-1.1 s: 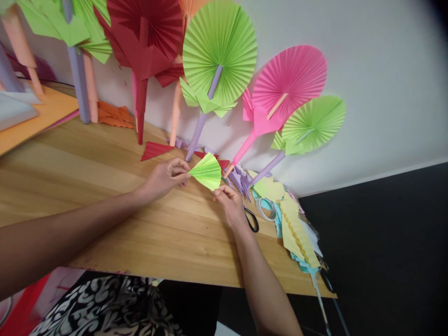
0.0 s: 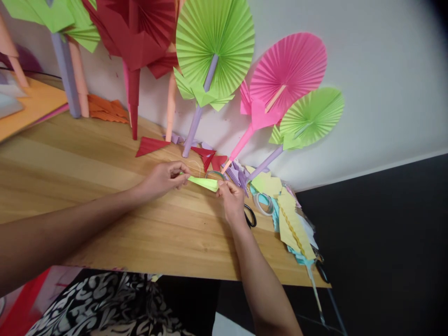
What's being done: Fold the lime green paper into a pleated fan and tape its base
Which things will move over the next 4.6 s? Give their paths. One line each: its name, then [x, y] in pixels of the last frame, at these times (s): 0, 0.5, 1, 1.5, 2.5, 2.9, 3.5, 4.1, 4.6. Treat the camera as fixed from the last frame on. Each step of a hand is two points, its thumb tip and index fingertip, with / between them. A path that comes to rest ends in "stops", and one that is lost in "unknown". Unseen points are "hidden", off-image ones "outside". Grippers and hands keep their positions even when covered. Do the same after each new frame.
small lime green pleated paper fan: [206, 184] [196, 204] [193, 207] [192, 211] [192, 213] [195, 218] stops
left hand: [192, 177]/[187, 178] [190, 185]/[175, 192] [193, 194]/[190, 199] [191, 199]/[187, 203] [193, 191]/[189, 194] [195, 187]/[186, 191] [192, 185]/[189, 186] [174, 197]/[174, 196] [182, 201]/[182, 196]
right hand: [219, 180]/[221, 196] [212, 185]/[220, 198] [205, 192]/[206, 200] [213, 187]/[206, 180] [262, 175]/[257, 171] [256, 193]/[254, 190] [280, 187]/[276, 189] [278, 199]/[273, 191] [270, 199]/[269, 198]

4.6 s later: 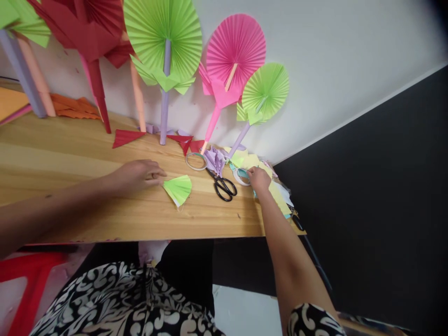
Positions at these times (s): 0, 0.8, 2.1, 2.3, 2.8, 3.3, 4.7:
left hand: [164, 181]/[165, 178] [168, 167]/[170, 169] [180, 177]/[176, 179] [182, 176]/[173, 178] [181, 178]/[176, 181] [181, 177]/[175, 180] [176, 173]/[181, 179]
right hand: [249, 173]/[249, 173] [258, 157]/[257, 158] [206, 171]/[203, 174] [208, 172]/[205, 175] [197, 177]/[187, 177] [209, 167]/[201, 164] [207, 171]/[207, 176]

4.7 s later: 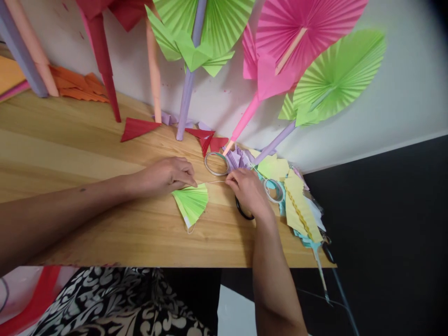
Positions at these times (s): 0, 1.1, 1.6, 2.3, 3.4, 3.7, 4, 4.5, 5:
thin pale string: [213, 182] [213, 183] [206, 183] [201, 186] hidden hidden hidden hidden hidden
left hand: [192, 182]/[197, 189] [192, 183]/[195, 189] [193, 183]/[197, 188] [193, 185]/[190, 191] [196, 190]/[192, 194] stops
right hand: [228, 179]/[227, 185] [236, 175]/[233, 181] [217, 184]/[212, 183] [210, 188]/[201, 189] [208, 184]/[206, 186] [205, 185]/[206, 188] stops

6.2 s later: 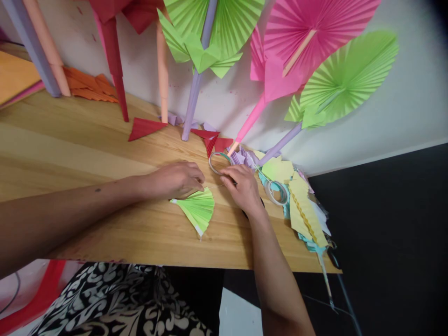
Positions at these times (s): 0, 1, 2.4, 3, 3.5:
thin white tape roll with green core: [221, 164] [221, 164] [220, 156] [226, 145] [219, 148]
left hand: [199, 190]/[205, 193] [198, 185]/[197, 196] [192, 147]/[203, 145] [200, 161]/[199, 169] [199, 159]/[197, 164]
right hand: [221, 176]/[217, 174] [206, 187]/[208, 191] [242, 146]/[235, 151] [231, 156]/[230, 154] [214, 163]/[218, 160]

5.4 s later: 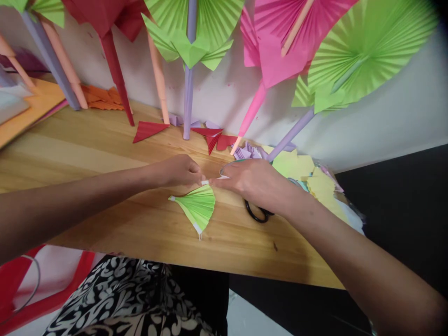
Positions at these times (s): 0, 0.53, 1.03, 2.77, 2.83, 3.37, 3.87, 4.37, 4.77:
thin white tape roll with green core: [234, 168] hidden hidden [234, 182] [234, 182] [234, 183] [228, 186] stops
left hand: [203, 179]/[190, 186] [200, 181]/[201, 185] [204, 179]/[202, 186] [192, 185]/[184, 193] stops

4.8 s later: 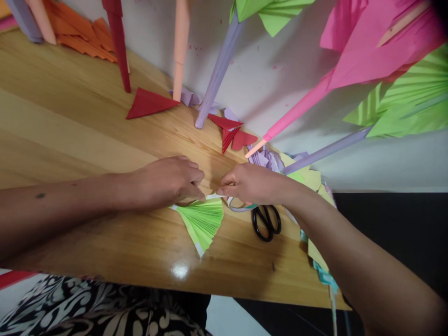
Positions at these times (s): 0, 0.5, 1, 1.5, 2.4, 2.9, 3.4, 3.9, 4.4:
thin white tape roll with green core: [243, 203] [243, 203] [245, 202] [248, 202] [233, 204] [221, 205] [228, 213] [221, 185] [216, 191]
black scissors: [265, 217] [265, 217] [265, 217] [265, 217] [265, 217] [265, 217] [268, 218] [272, 231] [240, 220]
left hand: [198, 193]/[188, 199] [201, 195]/[199, 200] [196, 197]/[200, 200] [196, 199]/[200, 200] [198, 199]/[196, 200] [214, 202]/[219, 199] [229, 190]/[208, 208] [222, 168]/[196, 195] [216, 179]/[188, 199]
right hand: [220, 192]/[229, 202] [220, 193]/[226, 201] [225, 192]/[234, 198] [221, 191]/[232, 194] [226, 183]/[238, 191] [232, 226]/[220, 217] [269, 229]/[261, 218] [272, 243]/[273, 219] [244, 231]/[239, 209]

